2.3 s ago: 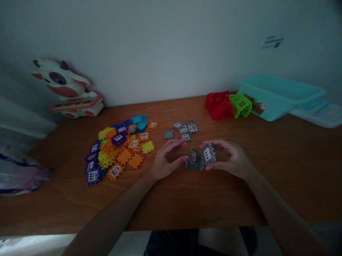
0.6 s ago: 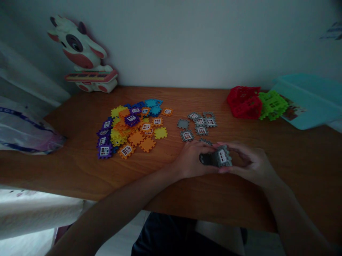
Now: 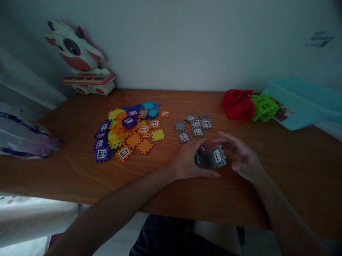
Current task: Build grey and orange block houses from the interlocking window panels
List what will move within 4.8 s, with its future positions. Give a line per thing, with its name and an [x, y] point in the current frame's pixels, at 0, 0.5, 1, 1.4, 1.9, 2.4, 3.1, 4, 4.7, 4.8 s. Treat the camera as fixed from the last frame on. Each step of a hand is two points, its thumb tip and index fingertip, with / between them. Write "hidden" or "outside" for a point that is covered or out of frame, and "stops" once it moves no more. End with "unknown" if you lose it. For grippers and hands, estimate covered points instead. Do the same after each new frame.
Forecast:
grey block house assembly: [211, 158] [208, 160] [206, 150] [210, 152] [208, 149] [210, 149] [212, 150] [211, 149] [214, 153] [213, 153]
grey window panel: [204, 149] [207, 145] [225, 138] [235, 133] [243, 132] [227, 148] [215, 149] [211, 153] [208, 159] [207, 157]
left hand: [219, 180]/[212, 139] [201, 179]/[201, 149] [203, 166]/[197, 143] [202, 168]/[202, 151] [201, 161]/[197, 159] [207, 161]/[207, 153] [208, 152]/[204, 150] [207, 158]/[204, 157] [205, 162]/[205, 159] [202, 158]/[203, 157]
right hand: [226, 164]/[218, 135] [215, 152]/[209, 145] [221, 143]/[227, 130] [236, 133]/[239, 128] [237, 135]/[245, 125] [222, 151]/[225, 152] [219, 154]/[219, 143] [213, 159]/[213, 157] [237, 148]/[233, 152] [244, 145]/[242, 146]

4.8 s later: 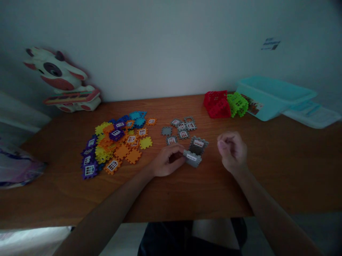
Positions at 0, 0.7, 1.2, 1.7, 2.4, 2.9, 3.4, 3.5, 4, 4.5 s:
grey block house assembly: [196, 152] [191, 149] [190, 150] stops
grey window panel: [192, 157] [183, 151] [181, 147] [185, 148] hidden hidden hidden hidden hidden hidden
left hand: [186, 158]/[188, 157] [188, 162]/[183, 137] [184, 159]/[181, 135] [187, 159]/[189, 138] [185, 160]/[189, 140] [185, 160]/[189, 141] [183, 163]/[185, 140] [184, 163]/[186, 140] [185, 161]/[188, 140] [186, 160]/[191, 141]
right hand: [218, 141]/[218, 142] [195, 157]/[193, 135] [195, 157]/[194, 136] [194, 160]/[194, 137] [192, 160]/[189, 145] [192, 159]/[188, 147] [194, 160]/[191, 140] [193, 161]/[190, 141] [194, 157]/[189, 142] [194, 157]/[190, 144]

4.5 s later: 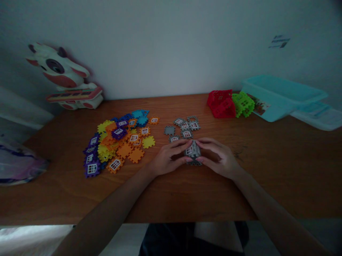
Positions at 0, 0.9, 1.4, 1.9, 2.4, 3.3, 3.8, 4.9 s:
left hand: [190, 161]/[196, 141] [197, 159]/[196, 138] [193, 156]/[191, 139] [194, 156]/[193, 138] [193, 155]/[193, 137] [195, 154]/[199, 142] [195, 155]/[201, 144] [190, 153]/[193, 148]
right hand: [198, 158]/[195, 144] [194, 163]/[193, 140] [198, 165]/[194, 147] [201, 164]/[198, 147] [199, 163]/[194, 147] [199, 162]/[193, 148] [198, 163]/[192, 147] [190, 166]/[187, 150]

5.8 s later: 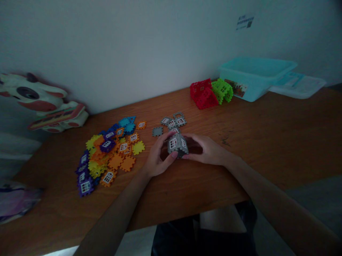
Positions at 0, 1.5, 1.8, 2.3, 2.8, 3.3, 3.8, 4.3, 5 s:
left hand: [176, 154]/[173, 133] [179, 158]/[177, 135] [179, 158]/[176, 135] [179, 158]/[177, 135] [176, 164]/[173, 135] [175, 161]/[177, 142] [175, 160]/[175, 142] [173, 164]/[174, 147] [174, 164]/[174, 145]
right hand: [184, 158]/[178, 138] [186, 151]/[176, 142] [186, 151]/[175, 141] [185, 151]/[175, 143] [187, 155]/[182, 133] [184, 157]/[178, 138] [183, 158]/[179, 139] [185, 161]/[178, 142] [185, 163]/[180, 143]

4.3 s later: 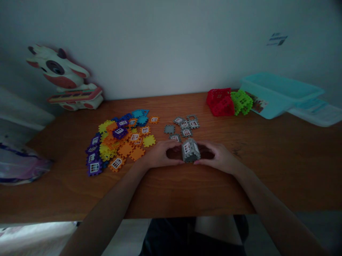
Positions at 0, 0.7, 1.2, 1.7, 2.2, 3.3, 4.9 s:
grey block house assembly: [190, 151] [190, 150] [190, 149] [191, 150] [190, 151] [191, 151] [176, 135]
grey window panel: [186, 132] [186, 132] [186, 132] [186, 132] [186, 132] [198, 135] [203, 130]
left hand: [182, 164]/[184, 148] [184, 164]/[186, 145] [183, 159]/[186, 140] [185, 163]/[189, 139] [186, 169]/[186, 145] [186, 175]/[187, 138] [181, 145]/[179, 145]
right hand: [195, 163]/[190, 144] [194, 165]/[192, 145] [195, 163]/[194, 149] [201, 134]/[198, 139] [192, 140]/[187, 135] [196, 137]/[196, 130] [201, 129]/[202, 123]

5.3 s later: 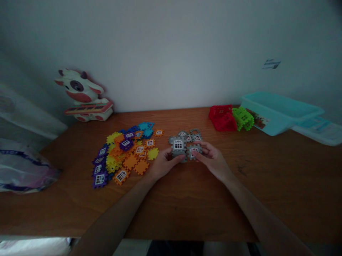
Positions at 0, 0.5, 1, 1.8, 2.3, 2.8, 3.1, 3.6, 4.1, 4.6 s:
grey block house assembly: [178, 148] [177, 147] [178, 148] [181, 151] [181, 152] [184, 155] [184, 157] [184, 156] [186, 162] [186, 162]
grey window panel: [194, 152] [193, 153] [193, 155] [194, 160] [194, 161] [197, 164] [198, 164] [197, 163] [199, 174] [199, 174]
grey window panel: [196, 137] [196, 137] [196, 137] [196, 137] [196, 137] [196, 137] [196, 137] [196, 137] [196, 138] [199, 147]
left hand: [185, 156]/[185, 150] [184, 154]/[184, 152] [185, 156]/[184, 153] [187, 160]/[184, 161] [187, 161]/[185, 161] [184, 167]/[184, 161] [185, 167]/[186, 164] [185, 166]/[184, 165] [186, 173]/[188, 170] [186, 173]/[187, 167]
right hand: [193, 152]/[192, 144] [191, 154]/[189, 148] [189, 157]/[188, 156] [193, 156]/[192, 155] [191, 157]/[188, 158] [192, 167]/[190, 164] [188, 168]/[190, 169] [187, 168]/[190, 168] [196, 150]/[195, 140] [197, 151]/[201, 149]

